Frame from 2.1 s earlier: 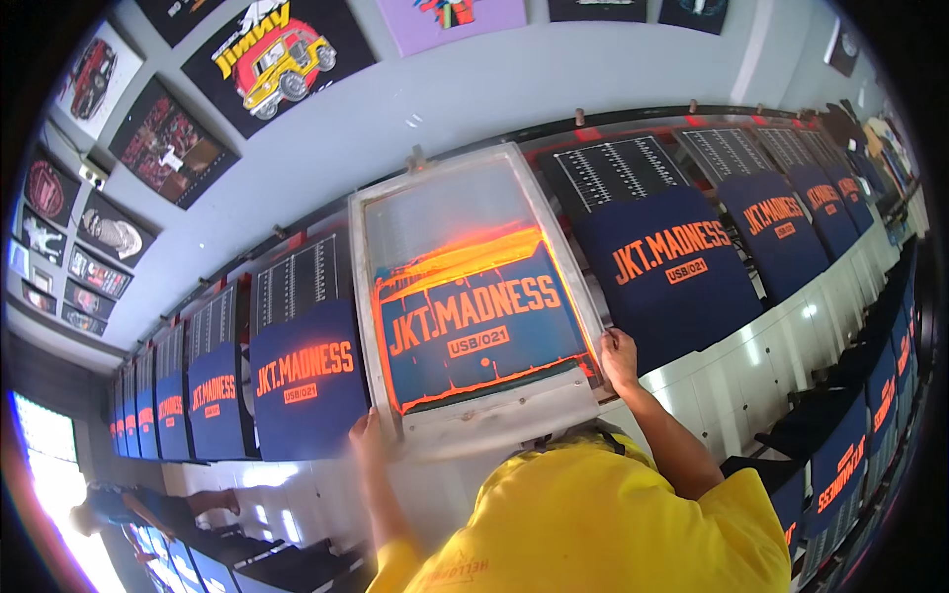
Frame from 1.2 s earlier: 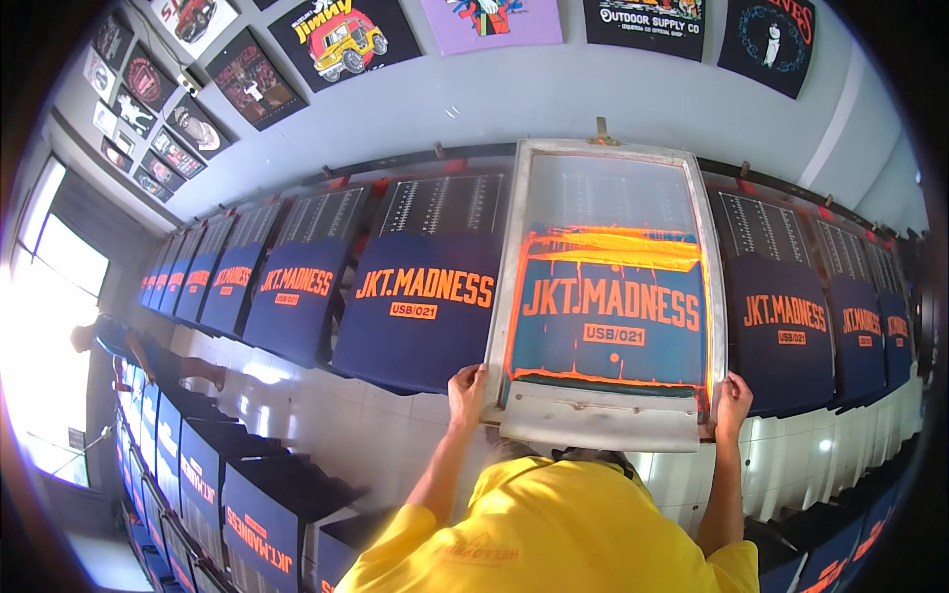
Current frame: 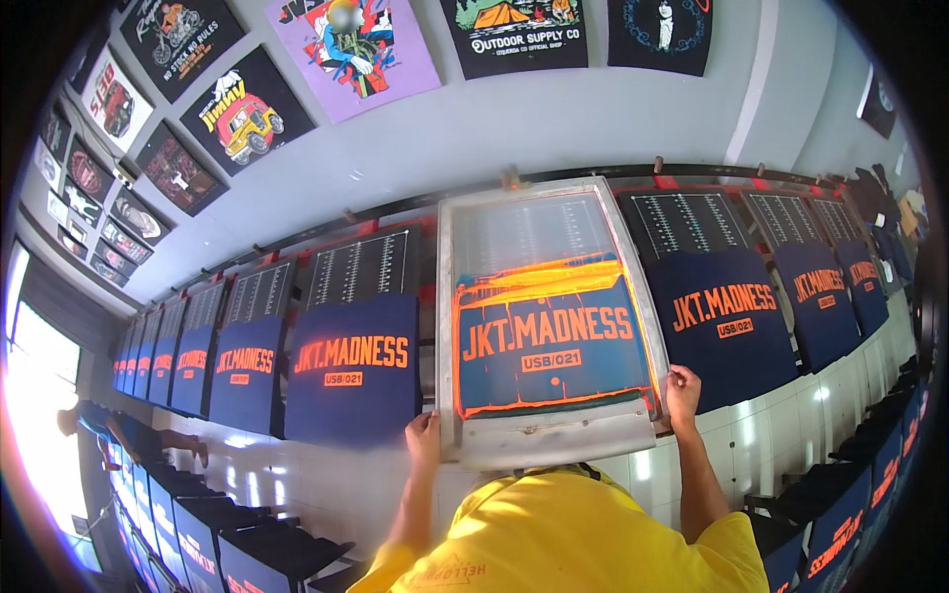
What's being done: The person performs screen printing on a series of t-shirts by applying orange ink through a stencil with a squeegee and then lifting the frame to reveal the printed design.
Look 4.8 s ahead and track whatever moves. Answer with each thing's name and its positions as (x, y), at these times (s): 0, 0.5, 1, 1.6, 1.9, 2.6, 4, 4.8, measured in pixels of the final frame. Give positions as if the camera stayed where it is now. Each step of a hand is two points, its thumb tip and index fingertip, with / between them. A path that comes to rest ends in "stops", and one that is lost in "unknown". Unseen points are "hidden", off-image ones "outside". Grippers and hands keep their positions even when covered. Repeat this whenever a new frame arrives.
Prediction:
aluminium screen printing frame: (544, 311) (542, 312) (538, 316) (526, 328) (528, 318) (537, 316) (537, 319) (544, 321)
metal-handled squeegee: (558, 434) (555, 434) (563, 427) (564, 407) (561, 409) (549, 286) (567, 331) (571, 356)
left hand: (436, 413)/(436, 421) (439, 411)/(436, 417) (443, 407)/(442, 407) (532, 469)/(539, 471) (541, 452)/(554, 461) (562, 457)/(560, 469) (556, 455)/(560, 468) (554, 457)/(559, 465)
right hand: (670, 374)/(669, 369) (667, 374)/(667, 370) (670, 367)/(674, 351) (599, 432)/(579, 405) (585, 422)/(583, 404) (569, 295)/(566, 278) (586, 338)/(589, 324) (590, 364)/(593, 350)

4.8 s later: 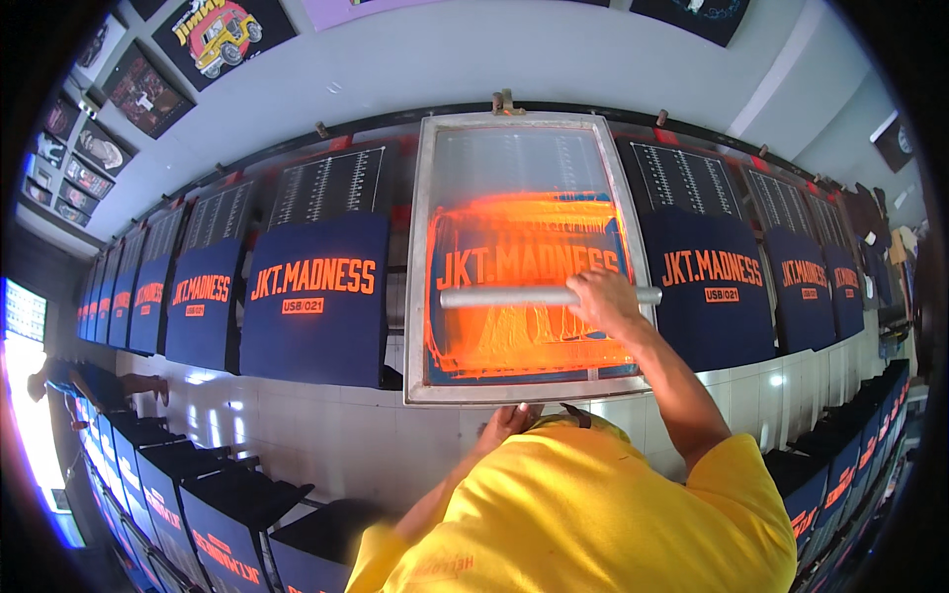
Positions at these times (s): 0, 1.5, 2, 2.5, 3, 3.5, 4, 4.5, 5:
metal-handled squeegee: (550, 296) (544, 377) (544, 377) (542, 380) (547, 340) (541, 375) (544, 283) (533, 229) (523, 369)
left hand: (526, 404)/(530, 413) (405, 355)/(404, 347) (404, 356)/(401, 354) (459, 417)/(464, 386) (456, 352)/(462, 341) (454, 387)/(465, 375) (454, 294)/(465, 279) (448, 241)/(452, 232) (427, 379)/(440, 366)
right hand: (573, 307)/(578, 293) (651, 329)/(650, 322) (653, 331)/(651, 325) (623, 405)/(622, 367) (630, 351)/(636, 339) (632, 388)/(632, 375) (630, 283)/(627, 273) (621, 227)/(620, 221) (614, 375)/(615, 359)

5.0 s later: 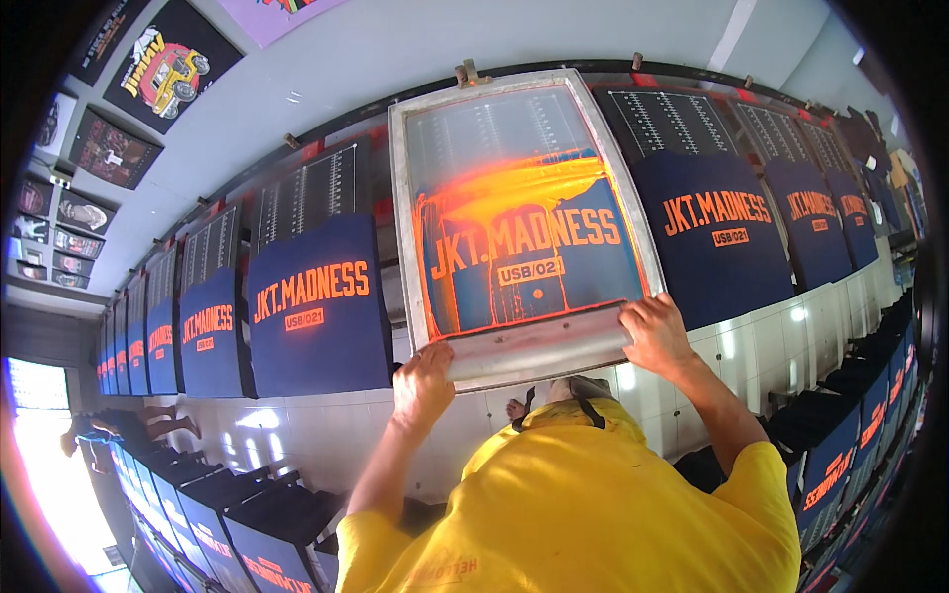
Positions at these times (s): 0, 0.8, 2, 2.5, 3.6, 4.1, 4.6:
aluminium screen printing frame: (519, 227) (519, 227) (519, 227) (519, 227) (510, 226) (509, 226) (672, 221)
metal-handled squeegee: (534, 345) (521, 268) (538, 310) (541, 353) (534, 360) (535, 355) (660, 368)
left hand: (436, 372)/(448, 357) (427, 295)/(437, 279) (436, 337)/(447, 320) (457, 388)/(466, 364) (396, 350)/(403, 356) (392, 343)/(398, 355) (542, 313)/(540, 313)
right hand: (630, 339)/(628, 322) (615, 263)/(607, 245) (635, 307)/(633, 296) (616, 373)/(625, 341) (653, 288)/(654, 282) (653, 285)/(651, 278) (775, 341)/(773, 329)

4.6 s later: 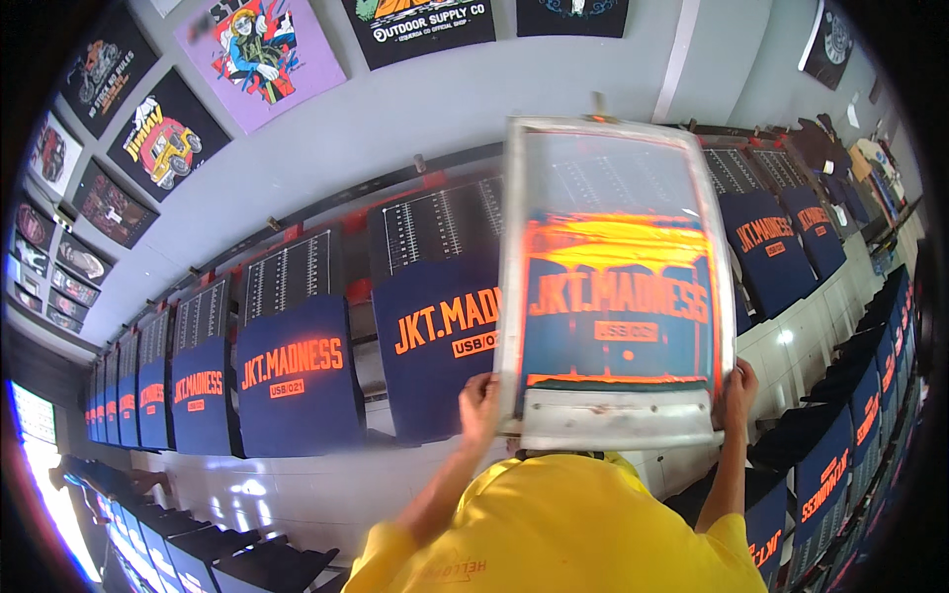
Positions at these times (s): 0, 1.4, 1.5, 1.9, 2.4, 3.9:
aluminium screen printing frame: (618, 279) (664, 259) (654, 260) (637, 256) (631, 252) (626, 257)
metal-handled squeegee: (617, 417) (706, 368) (701, 365) (689, 359) (683, 350) (675, 354)
left hand: (494, 378)/(495, 378) (615, 366)/(605, 367) (611, 369)/(601, 372) (589, 371)/(582, 376) (584, 358)/(579, 368) (576, 356)/(569, 368)
right hand: (734, 371)/(731, 360) (763, 307)/(761, 300) (755, 303)/(752, 296) (744, 290)/(741, 284) (738, 283)/(736, 279) (733, 286)/(729, 280)

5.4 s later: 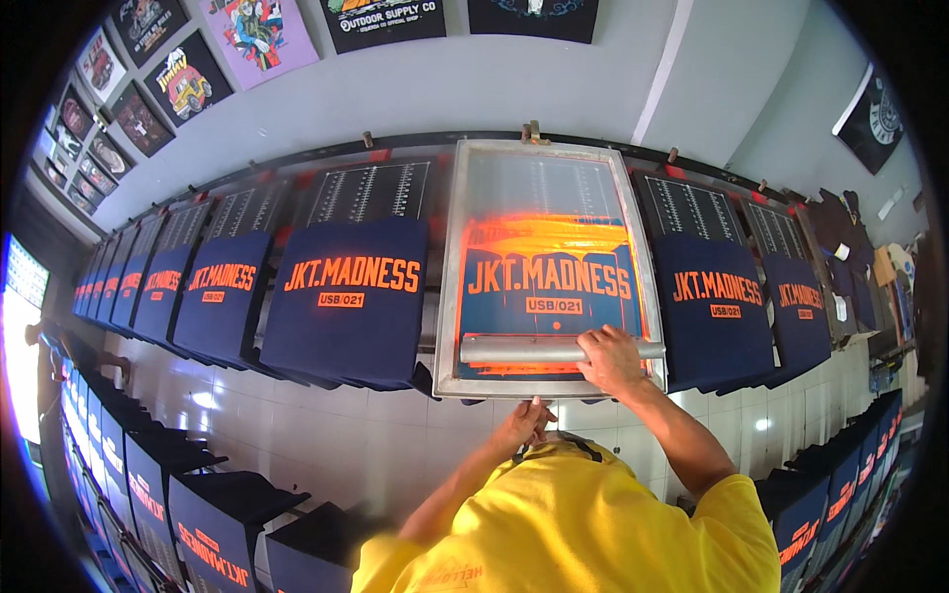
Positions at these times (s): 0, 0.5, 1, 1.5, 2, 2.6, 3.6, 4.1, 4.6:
metal-handled squeegee: (560, 351) (554, 240) (545, 249) (559, 358) (565, 252) (568, 319) (557, 381) stops
left hand: (537, 393)/(549, 414) (538, 401)/(536, 422) (538, 404)/(534, 427) (537, 405)/(534, 423) (534, 403)/(529, 428) (535, 403)/(527, 425) (503, 427)/(493, 440) (427, 355)/(424, 356) (420, 356)/(418, 360)
right hand: (582, 363)/(587, 347) (570, 249)/(574, 238) (565, 257)/(568, 248) (582, 361)/(586, 347) (585, 256)/(590, 249) (591, 326)/(596, 314) (633, 355)/(645, 337) (657, 338)/(656, 334) (655, 340)/(655, 337)

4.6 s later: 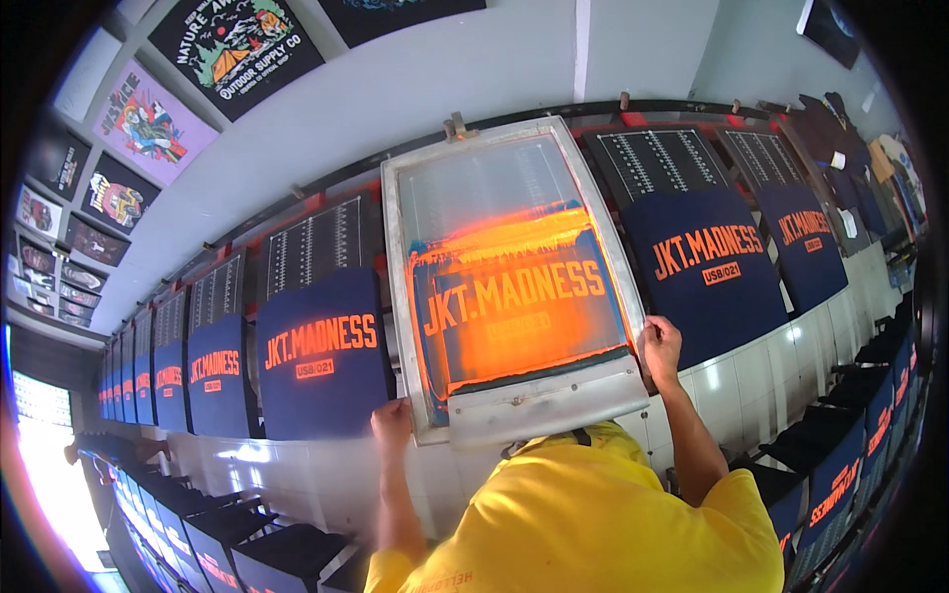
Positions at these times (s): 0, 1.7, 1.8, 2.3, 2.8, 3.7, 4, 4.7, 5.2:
metal-handled squeegee: (547, 400) (541, 384) (539, 377) (519, 269) (503, 271) (520, 373) (506, 308) (491, 257) (524, 364)
left hand: (405, 400)/(405, 402) (455, 416)/(463, 397) (454, 411)/(462, 392) (437, 305)/(443, 287) (416, 308)/(422, 290) (429, 401)/(438, 382) (417, 338)/(426, 318) (403, 283)/(410, 269) (426, 391)/(438, 372)
right hand: (647, 325)/(647, 320) (639, 377)/(634, 365) (638, 370)/(632, 358) (606, 257)/(604, 246) (596, 251)/(596, 244) (612, 361)/(608, 351) (596, 296)/(593, 286) (582, 238)/(581, 234) (622, 354)/(618, 345)

